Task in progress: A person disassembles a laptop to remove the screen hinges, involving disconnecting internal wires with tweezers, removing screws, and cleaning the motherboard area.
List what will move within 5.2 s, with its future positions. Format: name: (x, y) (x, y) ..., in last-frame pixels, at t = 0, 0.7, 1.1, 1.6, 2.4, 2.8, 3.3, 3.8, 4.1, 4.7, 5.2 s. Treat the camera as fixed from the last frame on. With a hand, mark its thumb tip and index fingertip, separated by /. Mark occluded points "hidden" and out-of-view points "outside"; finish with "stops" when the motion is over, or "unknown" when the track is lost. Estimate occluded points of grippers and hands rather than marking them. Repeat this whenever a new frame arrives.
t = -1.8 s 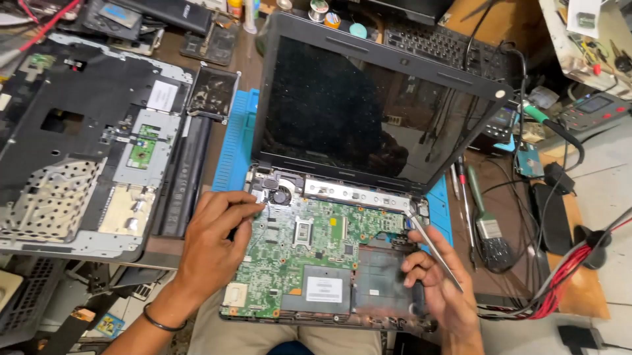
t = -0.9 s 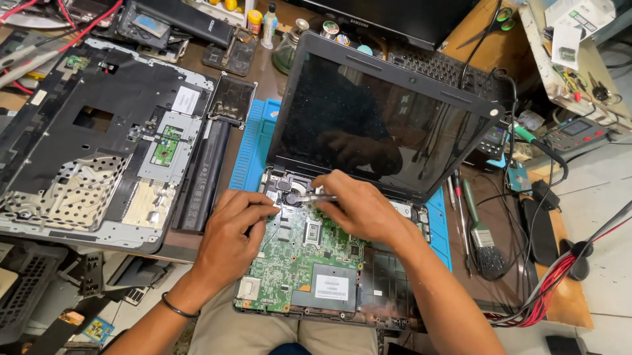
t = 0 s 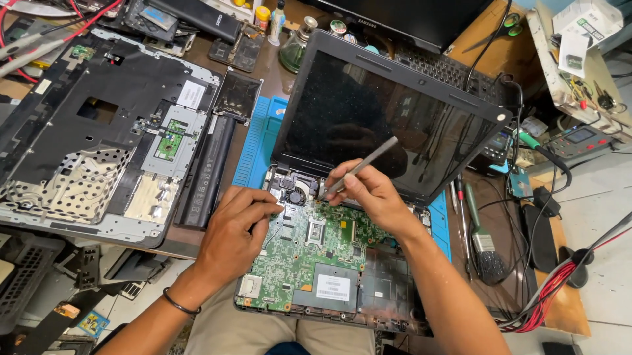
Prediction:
metal tweezers: (359, 168) (353, 180) (333, 181) (327, 175) (344, 177) (337, 183) (328, 183) (342, 184) (344, 179) (333, 181) (328, 182)
right hand: (347, 177)/(331, 174) (334, 187)/(329, 184) (321, 192)/(317, 185) (316, 187)/(311, 186) (328, 186)/(324, 182) (323, 192)/(319, 187) (318, 193)/(314, 191) (323, 190)/(318, 188) (328, 186)/(324, 180) (320, 192)/(316, 186) (318, 189)/(314, 188)

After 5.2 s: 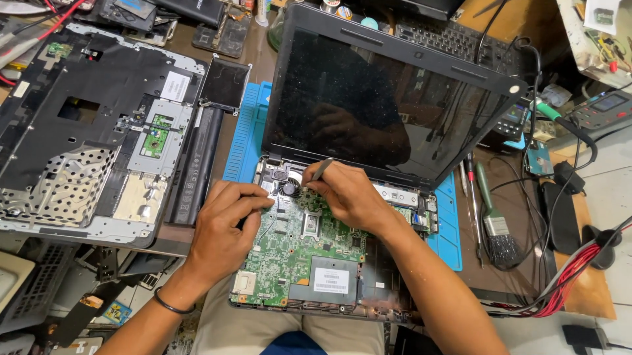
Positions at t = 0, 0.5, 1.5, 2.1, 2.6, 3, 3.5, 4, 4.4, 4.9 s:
metal tweezers: (319, 173) (342, 169) (333, 177) (332, 177) (342, 172) (337, 177) (335, 177) (328, 176) (297, 170) (306, 163)
right hand: (309, 181)/(304, 180) (320, 177)/(316, 172) (320, 182)/(314, 181) (318, 181)/(313, 184) (321, 181)/(319, 175) (320, 183)/(314, 176) (315, 184)/(312, 176) (311, 184)/(307, 178) (294, 184)/(296, 186) (301, 178)/(299, 178)

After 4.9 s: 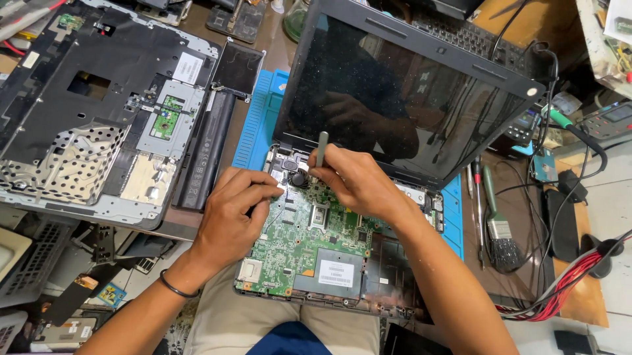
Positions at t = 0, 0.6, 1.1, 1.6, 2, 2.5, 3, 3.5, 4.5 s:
metal tweezers: (321, 153) (349, 161) (349, 165) (316, 147) (328, 143) (370, 188) (366, 204) (365, 200) (395, 213)
right hand: (315, 169)/(313, 168) (328, 170)/(326, 163) (329, 172)/(325, 165) (310, 168)/(314, 168) (318, 166)/(319, 163) (345, 193)/(351, 184) (340, 198)/(340, 200) (344, 192)/(341, 196) (356, 204)/(357, 202)

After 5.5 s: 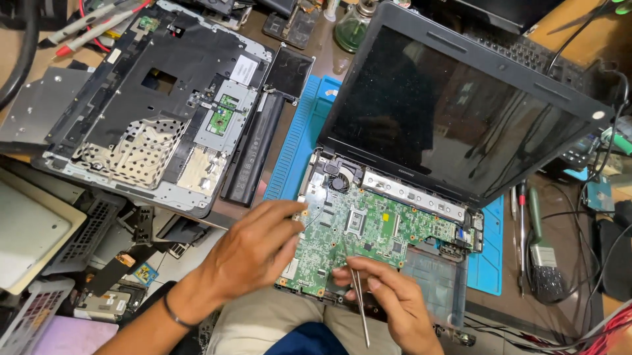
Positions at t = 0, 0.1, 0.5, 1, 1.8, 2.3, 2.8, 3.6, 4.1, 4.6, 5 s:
metal tweezers: (359, 306) (354, 299) (393, 294) (350, 286) (345, 280) (348, 277) (353, 269) (357, 264) stops
left hand: (293, 236)/(300, 230) (291, 247)/(295, 241) (284, 248)/(296, 239) stops
right hand: (370, 278)/(348, 260) (359, 279)/(348, 257) (372, 277)/(370, 277) (331, 278)/(325, 260) (333, 271)/(325, 255) (335, 267)/(324, 253) (340, 260)/(325, 246) (337, 253)/(325, 243) stops

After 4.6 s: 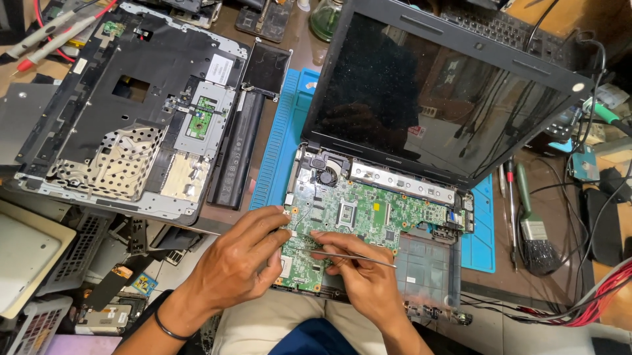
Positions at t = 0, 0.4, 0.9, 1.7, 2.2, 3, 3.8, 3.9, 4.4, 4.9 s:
metal tweezers: (351, 257) (350, 256) (349, 255) (351, 254) (349, 256) (349, 255) (385, 237) (375, 228) (345, 210) (361, 158)
thin black wire with white connector: (306, 211) (306, 211) (306, 211) (306, 211) (306, 211) (306, 211) (306, 211) (306, 211) (313, 206) (342, 149)
right hand: (328, 247)/(315, 237) (330, 246)/(315, 238) (328, 245)/(315, 237) (329, 245)/(314, 238) (330, 246)/(315, 238) (330, 244)/(317, 237) (381, 248)/(382, 226) (372, 239)/(370, 222) (360, 214)/(349, 208) (380, 172)/(374, 166)

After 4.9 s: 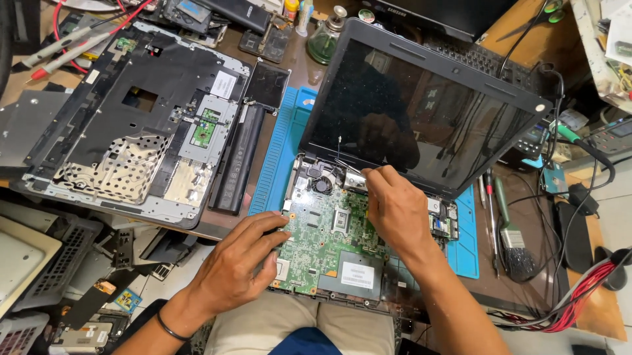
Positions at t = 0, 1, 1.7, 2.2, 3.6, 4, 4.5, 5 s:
metal tweezers: (354, 170) (383, 179) (457, 195) (392, 273) (495, 224) stops
green-handled paintbrush: (511, 233) (511, 233) (511, 233) (511, 233) (514, 232) (475, 208) (441, 206) (430, 233)
left hand: (274, 253)/(289, 236) (325, 185)/(324, 181) (290, 216)/(309, 204) (287, 218)/(305, 210) (276, 220)/(289, 206) (279, 218)/(292, 204) stops
right hand: (372, 182)/(366, 176) (383, 189)/(377, 182) (436, 207)/(437, 211) (384, 276)/(372, 250) (506, 237)/(525, 223) (449, 223)/(471, 202) (412, 220)/(415, 200) (414, 241)/(404, 229)

